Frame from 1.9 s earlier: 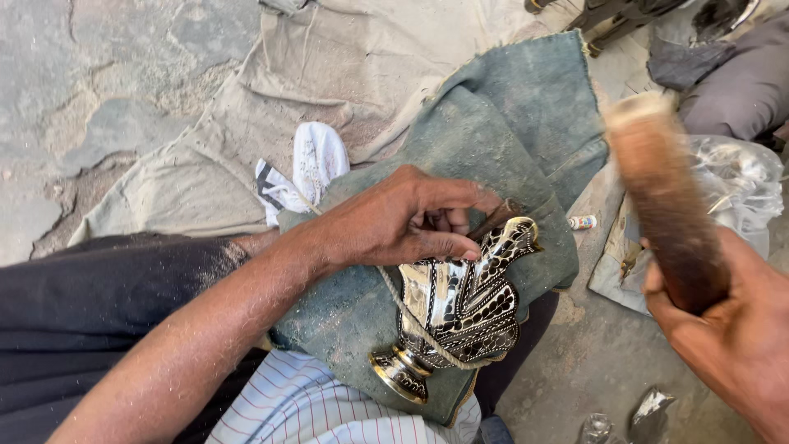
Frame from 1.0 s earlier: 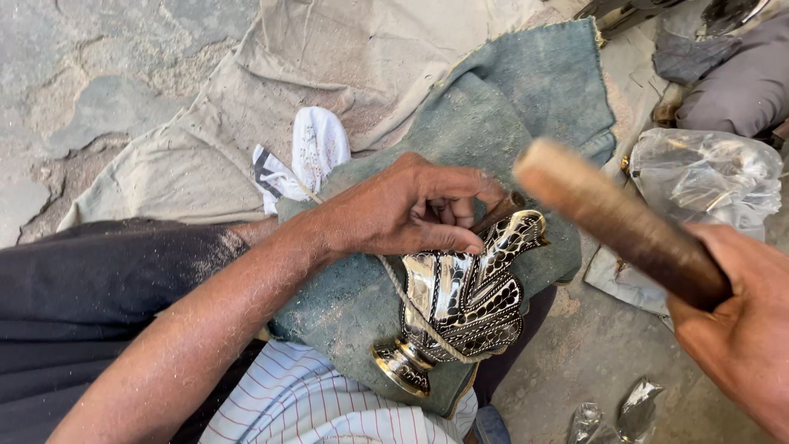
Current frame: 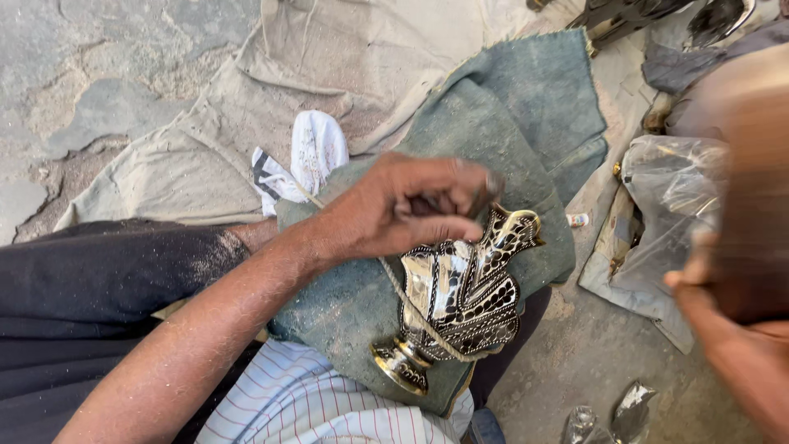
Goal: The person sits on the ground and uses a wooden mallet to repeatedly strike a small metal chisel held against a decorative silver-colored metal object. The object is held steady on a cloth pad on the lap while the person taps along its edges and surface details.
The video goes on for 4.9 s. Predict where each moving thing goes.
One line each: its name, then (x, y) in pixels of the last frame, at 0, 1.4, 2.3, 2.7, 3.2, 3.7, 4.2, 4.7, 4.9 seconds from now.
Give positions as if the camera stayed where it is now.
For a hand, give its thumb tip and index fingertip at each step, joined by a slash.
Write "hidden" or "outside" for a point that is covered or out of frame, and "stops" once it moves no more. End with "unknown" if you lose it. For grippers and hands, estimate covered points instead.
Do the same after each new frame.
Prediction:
wooden mallet stick: (752, 203) (714, 194) (748, 248) (733, 205) (642, 237) (636, 222) (638, 231) (662, 214) (661, 217)
small metal chisel: (483, 200) (499, 224) (502, 228) (499, 230) (498, 226) (492, 226) stops
left hand: (475, 231)/(478, 205) (487, 263)/(515, 212) (487, 264)/(522, 215) (485, 263)/(519, 216) (481, 264)/(511, 219) (478, 257)/(512, 210) stops
right hand: (671, 279)/(688, 257) (693, 280)/(698, 247) (679, 294)/(694, 270) (664, 287)/(679, 243) (652, 295)/(657, 278) (647, 292)/(650, 266) (640, 286)/(652, 265) (657, 291)/(673, 277) (651, 291)/(657, 259)

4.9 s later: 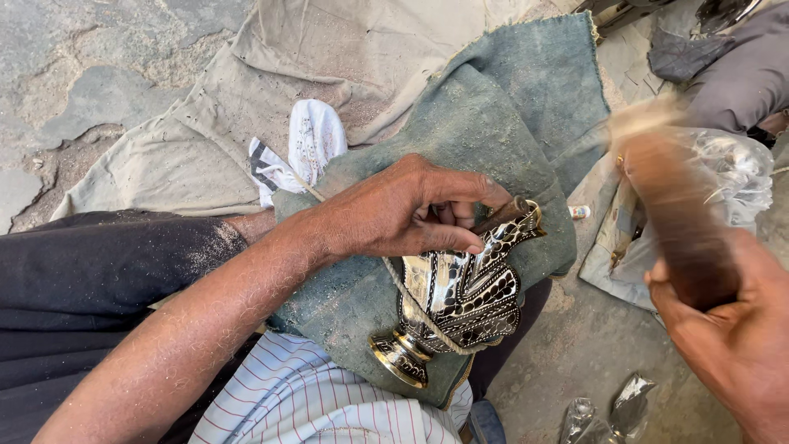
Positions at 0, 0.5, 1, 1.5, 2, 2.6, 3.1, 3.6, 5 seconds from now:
wooden mallet stick: (676, 210) (621, 235) (664, 210) (761, 283) (746, 242) (753, 275) (613, 227) (778, 240) (521, 334)
small metal chisel: (497, 218) (498, 218) (498, 217) (495, 204) (491, 201) (483, 198) (495, 221) (492, 215) (473, 382)
left hand: (484, 249)/(516, 203) (478, 254)/(514, 208) (484, 249)/(521, 201) (481, 243)/(509, 188) (477, 241)/(498, 184) (476, 241)/(494, 183) (485, 256)/(508, 202) (476, 258)/(497, 205) (474, 410)/(474, 387)
right hand: (663, 287)/(670, 254) (657, 288)/(661, 263) (654, 287)/(671, 255) (687, 273)/(714, 268) (663, 257)/(689, 232) (677, 280)/(722, 260) (665, 292)/(674, 250) (700, 259)/(734, 226) (499, 336)/(508, 319)

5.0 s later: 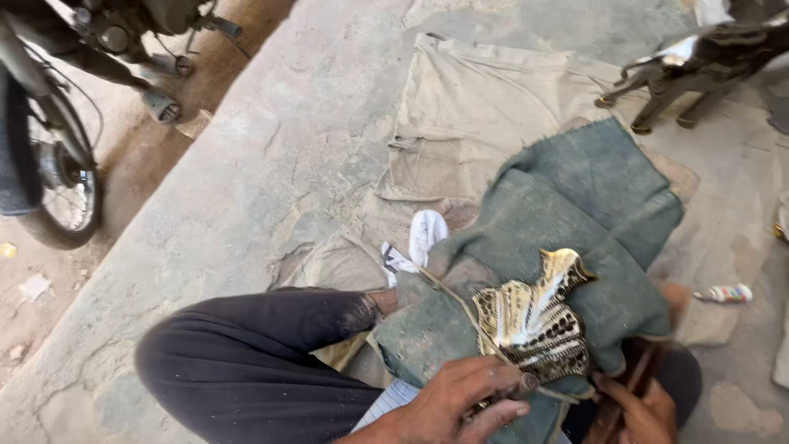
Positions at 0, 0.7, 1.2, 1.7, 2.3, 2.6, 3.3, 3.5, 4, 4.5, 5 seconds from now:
wooden mallet stick: (629, 376) (567, 316) (568, 314) (564, 310) (568, 311) (578, 319) (735, 309) (667, 321) outside (788, 351) (630, 363)
small metal chisel: (515, 387) (524, 364) (513, 366) (457, 272) (511, 238) (535, 240) (557, 256) (557, 257) (555, 255) (562, 260) (513, 239)
left hand: (520, 415)/(517, 392) (482, 395)/(522, 361) (506, 384)/(525, 365) (478, 301)/(472, 292) (510, 268)/(516, 231) (529, 272)/(542, 227) (546, 277)/(564, 241) (539, 278)/(560, 243) (536, 279)/(553, 244) (546, 281)/(566, 246) (506, 274)/(519, 232)
right hand: (600, 379)/(610, 360) (537, 324)/(546, 310) (536, 321)/(545, 307) (533, 321)/(542, 305) (537, 324)/(547, 310) (544, 328)/(557, 312) (663, 379)/(686, 344) (657, 388)/(689, 362) (687, 380)/(715, 372) (669, 389)/(699, 348) (595, 389)/(604, 356)

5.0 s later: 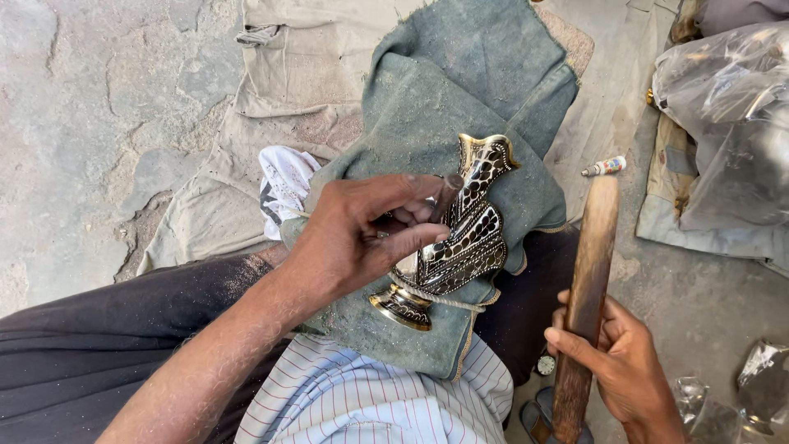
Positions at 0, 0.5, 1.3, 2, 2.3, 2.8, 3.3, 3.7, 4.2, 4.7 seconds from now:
wooden mallet stick: (587, 302) (721, 347) (598, 267) (532, 327) (532, 325) (655, 303) (701, 267) (688, 261) (612, 272) (656, 270)
small metal chisel: (445, 199) (477, 225) (457, 234) (384, 295) (425, 240) (473, 246) (493, 253) (491, 260) stops
left hand: (441, 240)/(451, 190) (457, 254)/(483, 211) (442, 257)/(459, 224) (388, 340)/(390, 303) (430, 275)/(432, 232) (459, 271)/(482, 224) (469, 276)/(497, 237) (471, 279)/(501, 242) stops
right hand: (554, 333)/(563, 298) (613, 346)/(644, 317) (590, 348)/(604, 312) (502, 332)/(513, 326) (503, 328)/(513, 323) (551, 371)/(563, 325) (623, 316)/(634, 293) (608, 301)/(626, 272) (620, 322)/(630, 283) (610, 318)/(620, 292)

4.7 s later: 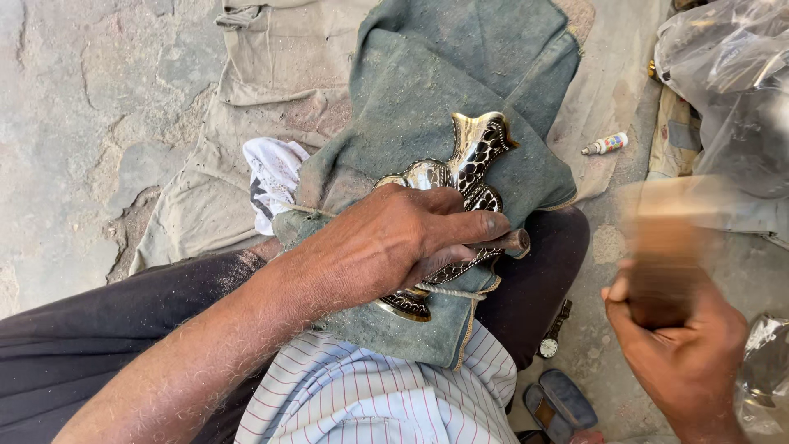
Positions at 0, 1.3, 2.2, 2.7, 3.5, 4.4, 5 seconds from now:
wooden mallet stick: (668, 253) (737, 296) (733, 319) (714, 225) (748, 314) (655, 224) (749, 236)
small metal chisel: (502, 242) (501, 239) (482, 210) (483, 217) (480, 219) (483, 215) (487, 213)
left hand: (479, 262)/(510, 225) (475, 261)/(507, 221) (462, 240)/(483, 191) (463, 245)/(485, 197) (464, 245)/(485, 197) (464, 243)/(488, 197) (459, 234)/(484, 196)
right hand: (617, 302)/(629, 275) (631, 288)/(653, 284) (645, 328)/(709, 274) (628, 311)/(657, 282) (679, 285)/(690, 289) (651, 282)/(680, 244) (655, 264)/(671, 253)

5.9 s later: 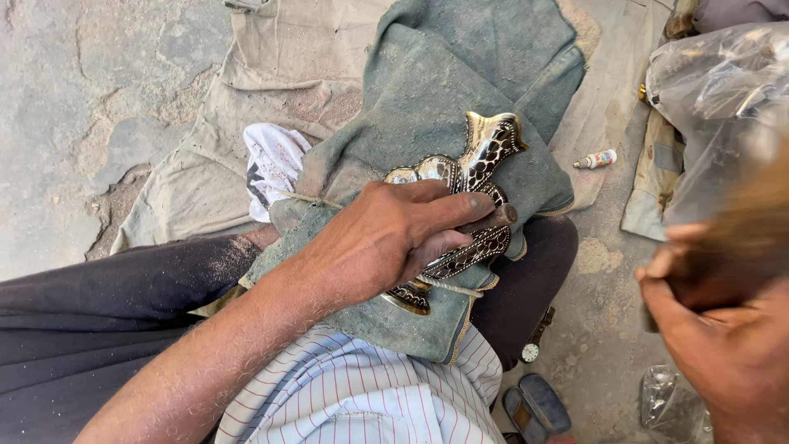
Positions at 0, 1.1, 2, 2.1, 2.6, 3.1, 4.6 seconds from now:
wooden mallet stick: (734, 247) (603, 248) (649, 253) (752, 255) (752, 230) (651, 237) (753, 316)
small metal chisel: (489, 221) (485, 225) (449, 261) (402, 244) (464, 203) (474, 217) (492, 221)
left hand: (469, 245)/(489, 202) (465, 249)/(489, 208) (442, 272)/(454, 240) (419, 269)/(418, 235) (459, 238)/(466, 200) (462, 246)/(479, 203) (474, 248)/(498, 210)
right hand: (663, 261)/(686, 234) (655, 303)/(657, 262) (644, 304)/(673, 263) (644, 303)/(661, 285) (658, 303)/(678, 273) (686, 290)/(710, 248) (683, 294)/(717, 280)

